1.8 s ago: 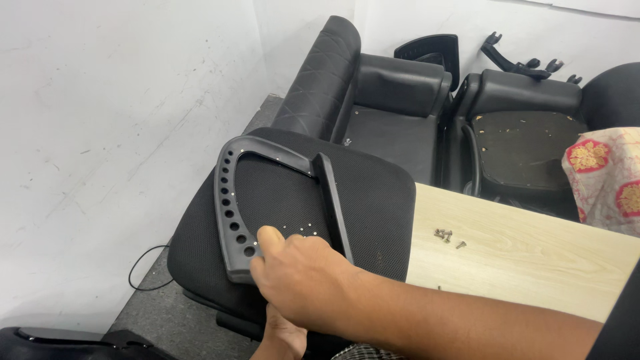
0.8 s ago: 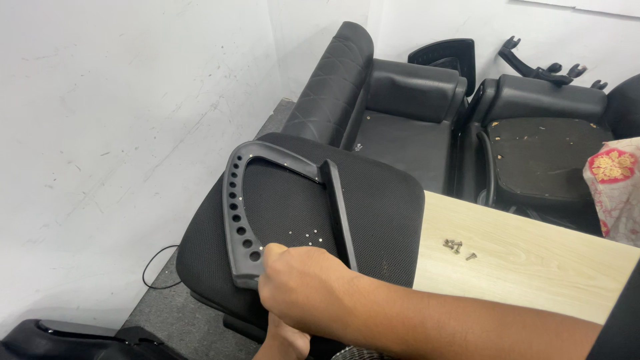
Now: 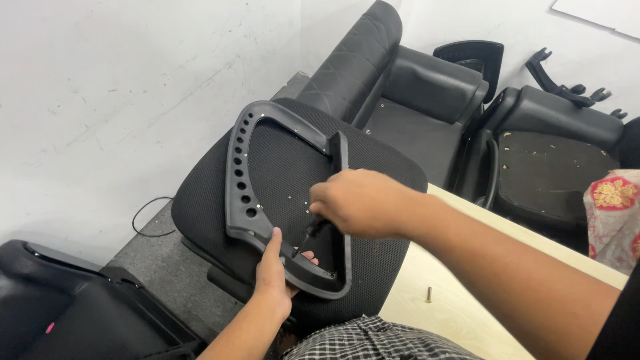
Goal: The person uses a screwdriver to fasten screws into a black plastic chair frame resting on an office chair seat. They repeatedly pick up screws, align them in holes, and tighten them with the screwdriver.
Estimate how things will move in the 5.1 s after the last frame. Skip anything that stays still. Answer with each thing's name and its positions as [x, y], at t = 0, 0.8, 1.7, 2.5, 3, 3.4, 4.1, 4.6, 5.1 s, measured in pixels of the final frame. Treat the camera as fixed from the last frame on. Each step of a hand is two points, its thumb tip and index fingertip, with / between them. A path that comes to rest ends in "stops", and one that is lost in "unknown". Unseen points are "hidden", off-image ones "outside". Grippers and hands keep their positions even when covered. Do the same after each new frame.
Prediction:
black-handled screwdriver: [312, 231] [376, 199] [359, 211] [360, 210] [360, 211] [362, 213] [361, 213] [367, 208] [390, 171]
black perforated plastic chair frame: [240, 182] [237, 167] [245, 158] stops
left hand: [275, 230]/[298, 249] [274, 228]/[239, 200] [291, 210]/[288, 202] [296, 199]/[291, 208] [300, 208]/[294, 203] [293, 213]/[290, 205] [300, 206]/[292, 207] [311, 208]/[313, 208] [303, 202]/[308, 203]
right hand: [314, 208]/[328, 209] [381, 228]/[389, 211] [368, 243]/[371, 218] [373, 242]/[374, 216] [375, 244]/[375, 219] [377, 246]/[377, 221] [376, 247]/[377, 222] [382, 230]/[382, 229] [403, 191]/[400, 194]

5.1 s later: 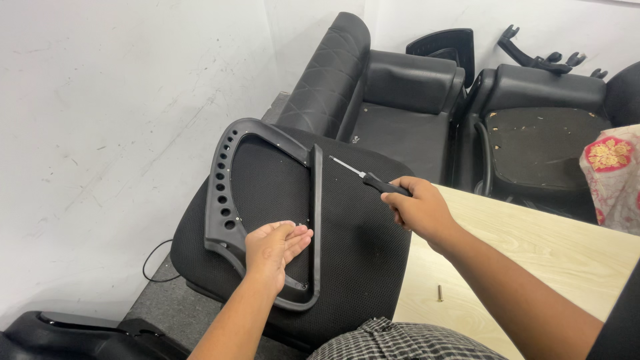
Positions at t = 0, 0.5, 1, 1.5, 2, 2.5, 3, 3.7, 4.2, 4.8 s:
black-handled screwdriver: [369, 179] [339, 194] [349, 207] [351, 205] [350, 206] [351, 208] [350, 211] stops
left hand: [290, 224]/[296, 224] [278, 213]/[278, 214] [270, 230]/[273, 224] [282, 239]/[286, 236] [280, 241]/[283, 235] [285, 245]/[288, 241] stops
right hand: [384, 197]/[383, 199] [362, 206]/[360, 203] [371, 198]/[369, 197] [378, 176]/[377, 184] [377, 176]/[378, 185] [378, 176]/[377, 184] [379, 192]/[377, 187] [376, 188]/[371, 190] [378, 205]/[371, 195] [377, 188]/[372, 185]

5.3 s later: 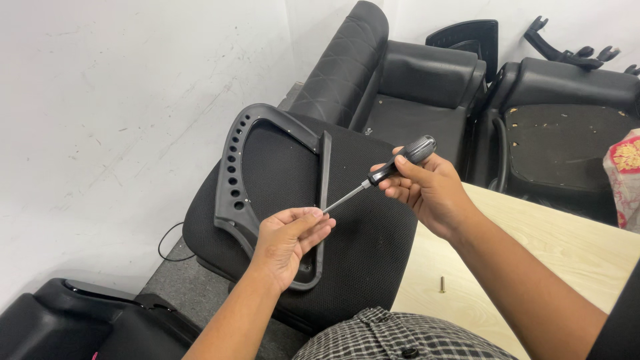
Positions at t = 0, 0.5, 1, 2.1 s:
black-handled screwdriver: [376, 177] [357, 186] [338, 207] [318, 226]
small metal screw: [322, 213] [304, 223] [301, 247] [297, 261]
left hand: [315, 212]/[319, 212] [243, 238]/[249, 249] [272, 258]/[286, 267] [267, 252]/[312, 261]
right hand: [401, 155]/[394, 155] [389, 155]/[375, 166] [355, 184]/[346, 185] [322, 218]/[315, 209]

